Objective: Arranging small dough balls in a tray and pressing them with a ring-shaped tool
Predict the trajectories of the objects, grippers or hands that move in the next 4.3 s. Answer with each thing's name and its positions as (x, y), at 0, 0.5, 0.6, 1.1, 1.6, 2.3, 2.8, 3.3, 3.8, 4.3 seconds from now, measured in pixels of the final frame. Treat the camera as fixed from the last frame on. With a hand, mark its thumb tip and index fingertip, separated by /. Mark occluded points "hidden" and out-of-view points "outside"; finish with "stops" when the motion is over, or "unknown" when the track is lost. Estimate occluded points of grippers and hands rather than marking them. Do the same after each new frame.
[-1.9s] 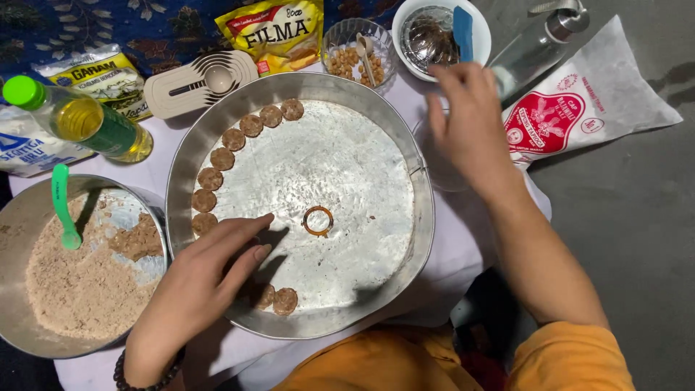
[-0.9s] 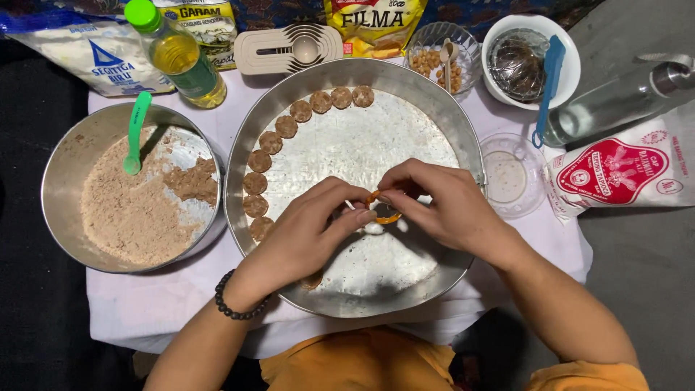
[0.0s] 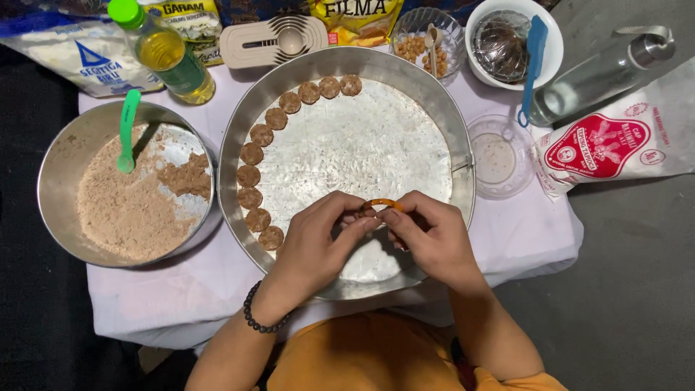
orange ring mold: (382, 206) (374, 218) (373, 211) (388, 204) (362, 152) (365, 151) (368, 150) (368, 150) (368, 151) (365, 145)
left hand: (374, 223)/(368, 208) (374, 228)/(374, 213) (375, 222)/(373, 213) (367, 238)/(370, 241) (354, 259)/(359, 235) (396, 211)/(409, 154) (385, 211)/(389, 142) (337, 179)/(329, 187) (357, 174)/(360, 137) (364, 163)/(361, 131)
right hand: (391, 212)/(388, 222) (379, 217)/(378, 217) (382, 211)/(378, 208) (395, 192)/(389, 189) (362, 140)/(378, 144) (425, 138)/(351, 136) (466, 162)/(392, 134) (465, 171)/(455, 142) (504, 184)/(500, 155) (512, 171)/(500, 144)

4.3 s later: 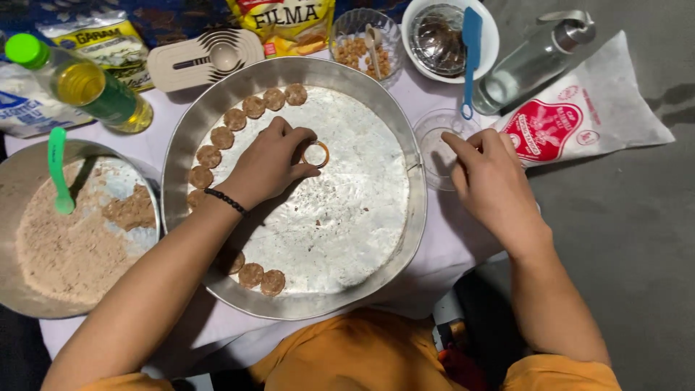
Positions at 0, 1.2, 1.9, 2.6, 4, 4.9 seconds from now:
right hand: (460, 165)/(446, 140) (338, 159)/(315, 153) (340, 163)/(319, 156) (338, 178)/(317, 166) (337, 180)/(310, 161) (337, 159)/(311, 153)

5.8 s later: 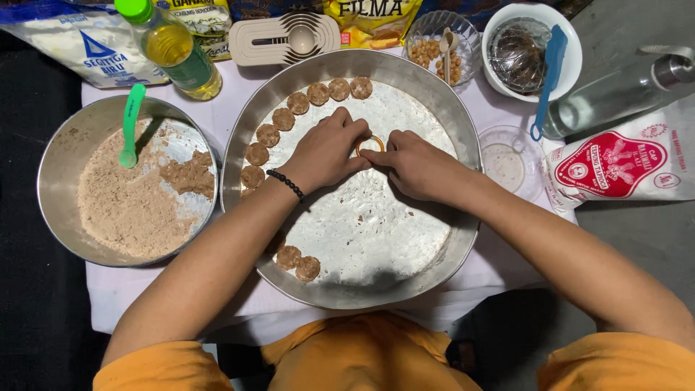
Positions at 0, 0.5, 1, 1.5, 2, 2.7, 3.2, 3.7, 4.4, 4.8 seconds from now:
right hand: (390, 172)/(365, 157) (396, 150)/(377, 152) (394, 157)/(369, 146) (394, 177)/(367, 150) (395, 163)/(371, 160) (394, 159)/(371, 160) (395, 152)/(367, 156) (392, 152)/(372, 152) stops

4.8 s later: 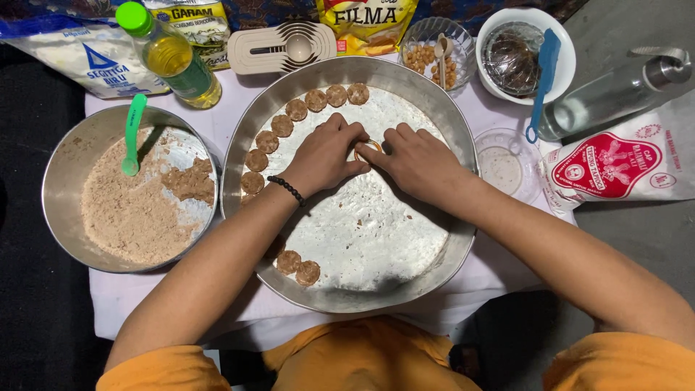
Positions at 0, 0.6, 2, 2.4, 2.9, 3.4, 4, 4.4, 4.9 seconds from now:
small beige measuring spoon: (440, 61) (440, 61) (440, 61) (440, 61) (440, 61) (440, 61) (441, 56) (439, 51) (447, 44)
right hand: (388, 159)/(361, 150) (388, 169)/(362, 150) (392, 155)/(370, 152) (393, 154)/(373, 155) (399, 162)/(378, 158) (406, 167)/(388, 161) (445, 73)/(462, 45) (437, 71)/(456, 42) (462, 54)/(464, 40)

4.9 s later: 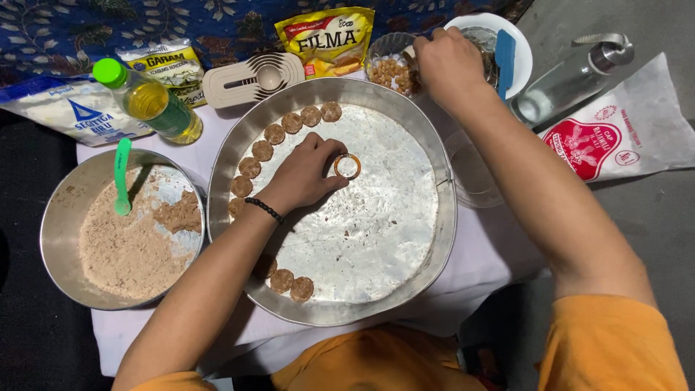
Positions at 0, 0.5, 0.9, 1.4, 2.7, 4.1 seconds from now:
small beige measuring spoon: (410, 56) (405, 63) (400, 68) (378, 119) (366, 150) (427, 79)
spoonful of chopped peanuts: hidden hidden (387, 68) (365, 118) (348, 168) (348, 168)
left hand: (346, 183)/(343, 156) (347, 182)/(343, 155) (346, 183)/(344, 155) (345, 182)/(344, 153) (345, 183)/(344, 154) (332, 197)/(340, 172)
right hand: (426, 63)/(426, 50) (415, 82)/(408, 94) (414, 63)/(412, 63) (389, 122)/(385, 113) (376, 156)/(371, 152) (370, 165)/(366, 162)

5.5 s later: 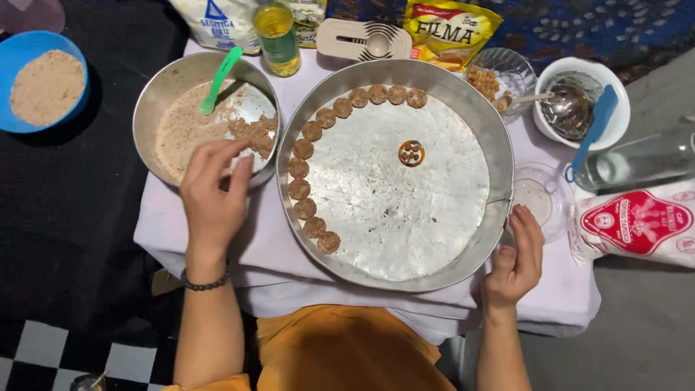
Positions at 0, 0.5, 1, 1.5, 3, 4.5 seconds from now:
pinch of brown dough: hidden hidden hidden (240, 124) (242, 108) (422, 130)
left hand: (246, 156)/(248, 141) (236, 123)/(236, 117) (241, 126)/(237, 127) (243, 126)/(242, 117) (239, 108)/(241, 105) (422, 137)/(428, 125)
right hand: (509, 248)/(509, 216) (517, 237)/(517, 216) (523, 231)/(521, 214) (524, 230)/(522, 213) (554, 227)/(552, 211) (440, 126)/(437, 115)

